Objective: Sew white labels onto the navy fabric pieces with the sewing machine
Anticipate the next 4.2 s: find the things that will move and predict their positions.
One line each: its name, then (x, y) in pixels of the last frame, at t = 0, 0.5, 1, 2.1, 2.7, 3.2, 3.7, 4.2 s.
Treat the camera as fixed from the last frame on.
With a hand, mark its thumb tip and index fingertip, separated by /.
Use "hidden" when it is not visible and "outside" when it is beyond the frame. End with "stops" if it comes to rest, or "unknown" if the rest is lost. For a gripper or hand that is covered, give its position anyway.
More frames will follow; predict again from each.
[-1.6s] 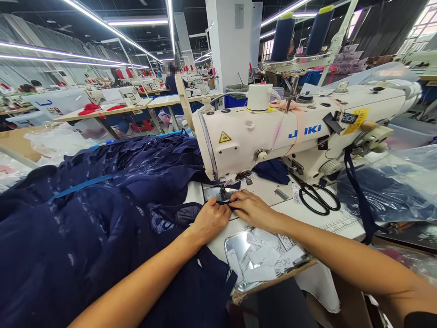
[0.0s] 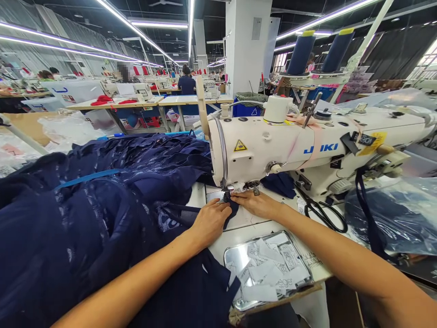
navy fabric garment piece: (178, 217) (179, 215) (176, 207) (178, 211) (180, 210) (179, 205) (177, 209) (182, 201)
left hand: (224, 214)/(229, 217) (223, 209)/(227, 214) (204, 202)/(209, 201) (221, 209)/(227, 210) (215, 212)/(228, 210) (214, 206)/(226, 204) (217, 204)/(214, 205) (216, 202)/(221, 194)
right hand: (242, 201)/(230, 200) (240, 199)/(229, 198) (234, 215)/(230, 205) (237, 210)/(230, 210) (236, 211)/(229, 208) (233, 218)/(229, 200) (232, 207)/(231, 192) (241, 213)/(241, 208)

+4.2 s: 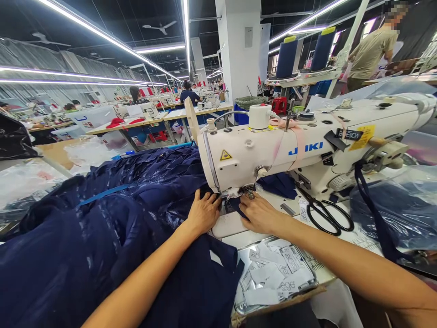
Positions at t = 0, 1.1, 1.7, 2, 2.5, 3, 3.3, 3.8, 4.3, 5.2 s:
navy fabric garment piece: (182, 210) (183, 209) (192, 203) stops
navy fabric garment piece: (205, 269) (205, 269) (200, 249) (199, 243) (215, 220) (206, 223) (200, 232) (201, 239) (208, 234) (207, 238)
white label: hidden hidden hidden hidden hidden (277, 232) (263, 239) (225, 238) (229, 228) (225, 230)
left hand: (217, 208)/(222, 200) (219, 202)/(221, 200) (203, 256)/(212, 250) (208, 242)/(217, 235) (236, 213)/(238, 217) (231, 219)/(223, 217) (232, 222)/(224, 220) (237, 239)/(234, 237) (237, 229)/(235, 234) (234, 231)/(234, 227)
right hand: (241, 217)/(242, 212) (232, 218)/(237, 209) (244, 207)/(240, 199) (251, 210)/(245, 203) (281, 258)/(282, 250) (282, 231)/(278, 235) (271, 236)/(265, 242) (239, 234)/(239, 240) (240, 215)/(242, 222) (228, 219)/(236, 224)

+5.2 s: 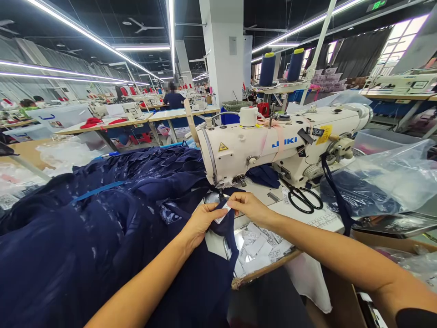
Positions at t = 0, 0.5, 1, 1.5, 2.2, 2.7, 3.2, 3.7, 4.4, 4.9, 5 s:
navy fabric garment piece: (208, 219) (203, 217) (194, 214) (188, 220) (184, 218) (186, 216) (185, 218) (183, 216) stops
white label: (223, 213) (214, 212) (219, 212) (223, 212) (222, 207) (221, 206) (222, 205) hidden hidden hidden hidden
small navy fabric tab: hidden hidden (252, 173) (234, 200) (229, 204) (228, 208) (228, 208) (225, 208) (226, 204) stops
left hand: (231, 212)/(230, 210) (220, 209)/(219, 210) (232, 206)/(229, 214) (221, 213)/(219, 219) (219, 212)/(218, 219) (224, 211)/(224, 211) (224, 211)/(223, 217) (219, 220)/(223, 222) (221, 210)/(228, 211) (222, 206)/(227, 209) (222, 206)/(227, 208)
right hand: (225, 203)/(231, 208) (234, 202)/(235, 203) (257, 172)/(257, 171) (246, 196)/(240, 197) (231, 204)/(233, 208) (229, 203)/(231, 209) (230, 209)/(227, 212) (237, 208)/(228, 208) (237, 201)/(224, 198) (234, 198)/(224, 196) (234, 197)/(224, 195)

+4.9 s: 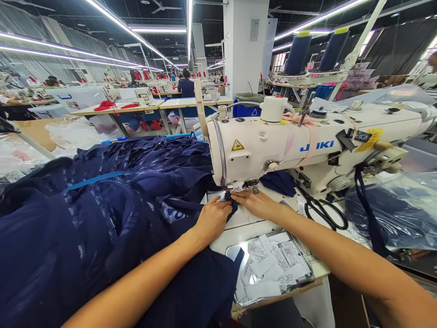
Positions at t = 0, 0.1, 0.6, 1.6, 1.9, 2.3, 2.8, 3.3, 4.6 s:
navy fabric garment piece: (183, 213) (183, 212) (183, 210) (186, 207) (186, 206) (185, 205) (185, 203) (181, 199) (185, 197)
small navy fabric tab: (233, 206) (233, 205) (228, 203) (229, 199) stops
left hand: (226, 210)/(232, 213) (227, 210)/(232, 212) (221, 215)/(225, 215) (225, 204)/(226, 206) (224, 207)/(228, 209) (217, 208)/(228, 209) (216, 207)/(227, 208) (215, 201)/(226, 201) (216, 200)/(222, 193)
right hand: (241, 202)/(230, 198) (241, 201)/(230, 197) (239, 204)/(232, 198) (238, 207)/(230, 207) (238, 208)/(230, 208) (238, 209)/(231, 208) (236, 211)/(230, 206) (234, 217)/(229, 198) (235, 210)/(239, 207)

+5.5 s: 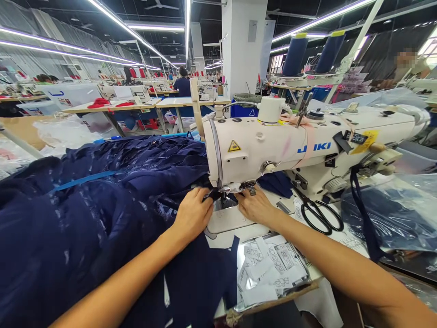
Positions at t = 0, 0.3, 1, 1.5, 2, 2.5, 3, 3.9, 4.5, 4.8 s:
navy fabric garment piece: (182, 202) (195, 200) (195, 200) (195, 200) (195, 200) (195, 200) (195, 200) (195, 200) hidden hidden
navy fabric garment piece: (201, 266) (196, 257) (237, 228) (208, 225) (210, 233) (212, 233) (216, 231) (215, 236) (204, 216) (197, 222)
white label: hidden hidden hidden hidden (245, 239) (231, 224) (232, 226) (225, 221) hidden hidden
small navy fabric tab: (231, 198) (234, 197) (240, 195) stops
left hand: (210, 206)/(210, 208) (176, 276)/(192, 272) (236, 213)/(237, 218) (226, 218)/(218, 233) (241, 220)/(239, 228) (240, 223)/(237, 227) (243, 223)/(240, 225) (236, 221)/(232, 221) (220, 209)/(222, 211) (230, 215)/(225, 223)
right hand: (238, 201)/(235, 196) (239, 202)/(235, 195) (270, 224)/(268, 226) (273, 254)/(273, 262) (255, 228)/(255, 231) (238, 216)/(241, 220) (236, 216)/(240, 219) (255, 218)/(244, 212) (278, 180)/(278, 178) (280, 182)/(278, 183)

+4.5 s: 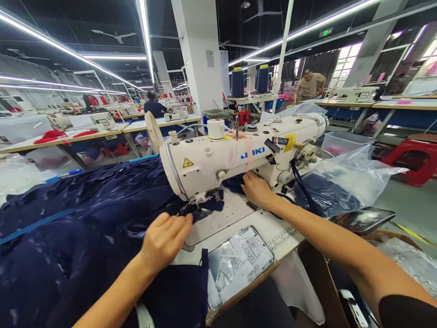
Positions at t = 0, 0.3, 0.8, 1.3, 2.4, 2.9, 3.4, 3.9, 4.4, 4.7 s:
navy fabric garment piece: (167, 230) (171, 240) (164, 248) (162, 247) (164, 243) (163, 238) (164, 235) stops
small navy fabric tab: hidden hidden (210, 222) (208, 223) (205, 228) (200, 233) (207, 224) (208, 221) stops
left hand: (188, 222)/(192, 223) (205, 226)/(202, 236) (201, 237)/(200, 246) (196, 236)/(194, 244) (201, 235)/(200, 238) (197, 243)/(195, 243) (203, 232)/(209, 232) (203, 230)/(208, 230) stops
right hand: (244, 185)/(244, 183) (247, 186)/(246, 187) (219, 220)/(217, 220) (206, 226)/(210, 223) (206, 227)/(205, 229) (212, 234)/(205, 232) (215, 221)/(207, 218) (215, 217)/(204, 216) stops

